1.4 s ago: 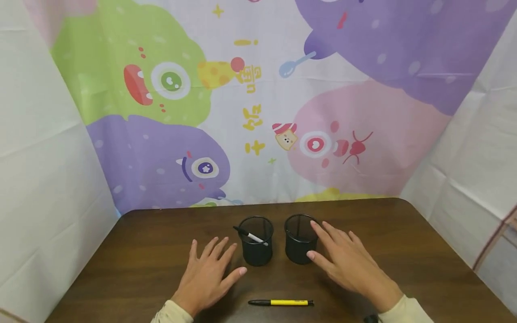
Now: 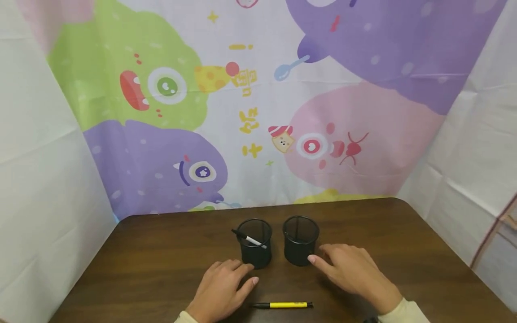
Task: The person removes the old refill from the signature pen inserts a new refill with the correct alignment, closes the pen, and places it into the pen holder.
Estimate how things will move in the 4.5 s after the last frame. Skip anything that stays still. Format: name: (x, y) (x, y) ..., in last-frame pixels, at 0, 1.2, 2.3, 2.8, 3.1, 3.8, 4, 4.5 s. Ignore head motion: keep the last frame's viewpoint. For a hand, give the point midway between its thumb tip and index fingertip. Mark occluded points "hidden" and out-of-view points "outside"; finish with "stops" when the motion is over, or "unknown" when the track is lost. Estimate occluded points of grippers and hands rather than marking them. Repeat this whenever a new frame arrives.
left hand: (253, 268) (260, 271) (261, 274) stops
right hand: (308, 251) (298, 267) (284, 277) (279, 281) (277, 288) (283, 294) (281, 296) (286, 297)

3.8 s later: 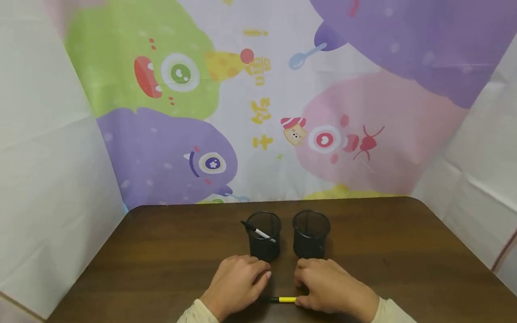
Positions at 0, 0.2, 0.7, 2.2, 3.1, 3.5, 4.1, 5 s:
yellow pen with black grip: (289, 300) (289, 297) (289, 297) (290, 285) (290, 272) (294, 265) (291, 264) (290, 263)
left hand: (267, 267) (266, 270) (269, 269) (267, 266) (270, 264) (277, 257) (272, 258) (273, 258)
right hand: (293, 290) (291, 291) (296, 293) (297, 281) (297, 266) (300, 261) stops

